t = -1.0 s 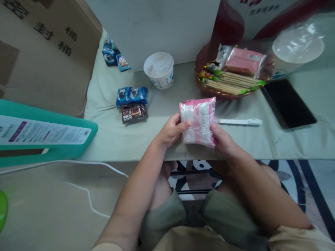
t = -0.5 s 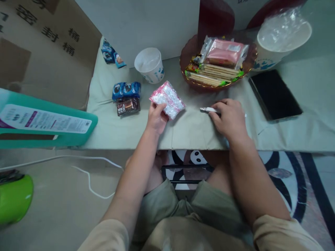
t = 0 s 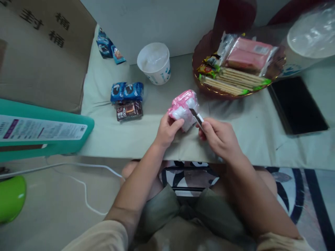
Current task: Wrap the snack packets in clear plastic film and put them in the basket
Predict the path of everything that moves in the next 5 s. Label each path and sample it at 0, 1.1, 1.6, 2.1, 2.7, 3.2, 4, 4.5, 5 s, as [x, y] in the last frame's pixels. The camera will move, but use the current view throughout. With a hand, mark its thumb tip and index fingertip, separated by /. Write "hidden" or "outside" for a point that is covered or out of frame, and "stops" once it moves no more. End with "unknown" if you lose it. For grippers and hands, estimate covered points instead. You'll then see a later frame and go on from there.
pink wafer packets: hidden [186, 122] [185, 127] [193, 113] [195, 115] [192, 130] [192, 130] [195, 121] [209, 114]
white utility knife: [203, 125] [232, 129] stops
clear plastic film: hidden [185, 121] [169, 117] [184, 111] [178, 112] [175, 128] [174, 124] [167, 121] [171, 116]
right hand: [200, 121]/[200, 133] [200, 128]/[194, 116] [205, 127]/[198, 130] [232, 122]/[223, 114] [205, 128]/[203, 128] [192, 154]/[186, 147] [186, 150]/[170, 135] [185, 137]/[191, 126] [215, 125]/[209, 110]

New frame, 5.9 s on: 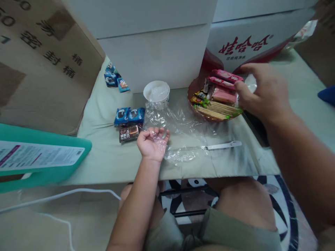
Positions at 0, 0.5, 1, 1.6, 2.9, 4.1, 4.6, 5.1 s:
clear plastic film: [179, 132] [182, 136] [198, 155] [191, 146] [194, 150] [201, 172] [204, 178] [193, 156]
left hand: [151, 131]/[150, 138] [158, 143]/[164, 144] [178, 157]/[172, 142] [163, 143]/[165, 134] [159, 145]/[156, 135] [195, 179]/[191, 151] [198, 183]/[197, 166] [186, 151]/[184, 148]
right hand: [235, 86]/[230, 75] [189, 164]/[183, 164] [230, 181]/[230, 187] [220, 168]/[218, 170] [227, 150]/[231, 138] [212, 181]/[230, 160] [215, 183]/[216, 185] [200, 157]/[200, 153]

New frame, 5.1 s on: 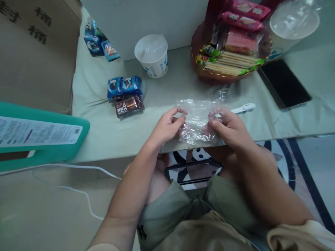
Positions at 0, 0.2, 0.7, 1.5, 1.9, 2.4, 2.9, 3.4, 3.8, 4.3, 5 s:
white utility knife: [236, 111] [236, 111] [236, 111] [236, 111] [236, 111] [236, 111] [236, 111] [236, 111] [236, 107] [225, 109] [208, 112]
clear plastic film: [198, 122] [210, 125] [206, 106] [297, 17] hidden hidden hidden hidden hidden hidden hidden
brown snack packets: [129, 106] [129, 106] [129, 106] [129, 106] [129, 106] [129, 106] [129, 107] [167, 104] [177, 95] [202, 100] [170, 93]
clear plastic film: hidden hidden hidden hidden hidden hidden [129, 107] [170, 104] [180, 95] [203, 100] [172, 92]
left hand: [189, 117]/[187, 115] [187, 114]/[190, 116] [194, 103]/[193, 98] [286, 14]/[300, 5] [296, 29]/[295, 32] [224, 83]/[213, 98] [141, 113]/[131, 103] [155, 94]/[173, 98] [166, 85]/[180, 90] [212, 111]/[206, 105] [174, 94]/[171, 86]
right hand: [205, 122]/[206, 119] [221, 115]/[217, 116] [214, 112]/[216, 108] [321, 73]/[304, 79] [313, 74]/[298, 78] [265, 91]/[257, 96] [197, 123]/[195, 126] [230, 116]/[226, 102] [228, 107]/[228, 108] [224, 104]/[215, 107] [209, 113]/[206, 112]

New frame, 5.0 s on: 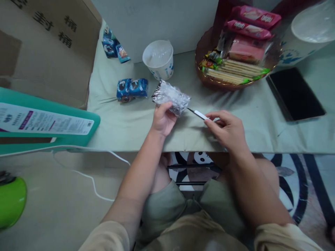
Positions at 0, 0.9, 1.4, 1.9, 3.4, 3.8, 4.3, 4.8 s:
white utility knife: [206, 119] [233, 111] stops
brown snack packets: [171, 98] [188, 114] [192, 111] [191, 114] [187, 122] [192, 121] [260, 55] [236, 53]
clear plastic film: [172, 97] [194, 113] [192, 108] [191, 109] [183, 129] [175, 132] [184, 123] [177, 124]
left hand: [173, 99]/[172, 91] [177, 112]/[178, 113] [153, 103]/[150, 104] [167, 99]/[169, 109] [165, 116]/[169, 107] [160, 116]/[166, 103] [158, 108]/[160, 97] [155, 107]/[158, 97]
right hand: [207, 120]/[204, 118] [203, 124]/[206, 104] [231, 116]/[234, 104] [205, 122]/[198, 110] [178, 153]/[172, 153] [189, 128]/[182, 113] [226, 63]/[224, 59] unknown

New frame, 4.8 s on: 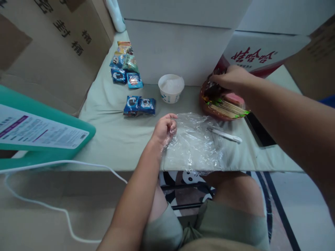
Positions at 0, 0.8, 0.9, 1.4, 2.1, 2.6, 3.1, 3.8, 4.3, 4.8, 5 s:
brown snack packets: [236, 98] [217, 91] stops
clear plastic film: [192, 143] [188, 145] [193, 143] [197, 149] [201, 150] [202, 151] [193, 151] [198, 142] [202, 158] [206, 159] [205, 158]
left hand: [173, 126]/[175, 118] [166, 132]/[162, 126] [185, 161]/[185, 149] [178, 154]/[184, 157] [171, 145]/[173, 144] [175, 143]/[170, 145] [167, 135]/[163, 136] [175, 127]/[174, 123] [194, 150]/[199, 147] [204, 151]/[200, 142] [204, 148]/[201, 130]

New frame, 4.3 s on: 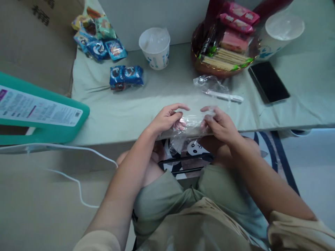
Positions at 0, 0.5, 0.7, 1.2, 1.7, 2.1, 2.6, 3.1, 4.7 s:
clear plastic film: [193, 122] [195, 121] [195, 120] [200, 119] [193, 97] [203, 98] outside hidden hidden
blue snack packet bundle: [134, 76] [134, 76] [134, 76] [134, 76] [134, 76] [134, 76] [134, 76] hidden [173, 89]
left hand: [184, 115]/[190, 112] [193, 112]/[189, 105] [193, 110]/[189, 91] [188, 107]/[191, 105] [176, 94]/[171, 86] [205, 102]/[199, 101] outside [277, 31]/[277, 40] [171, 81]/[174, 82]
right hand: [202, 117]/[199, 115] [210, 121]/[209, 111] [202, 117]/[207, 110] [209, 117]/[211, 115] [201, 103]/[205, 99] [220, 94]/[210, 100] [307, 67]/[296, 73] [287, 70]/[280, 76] [220, 93]/[219, 84]

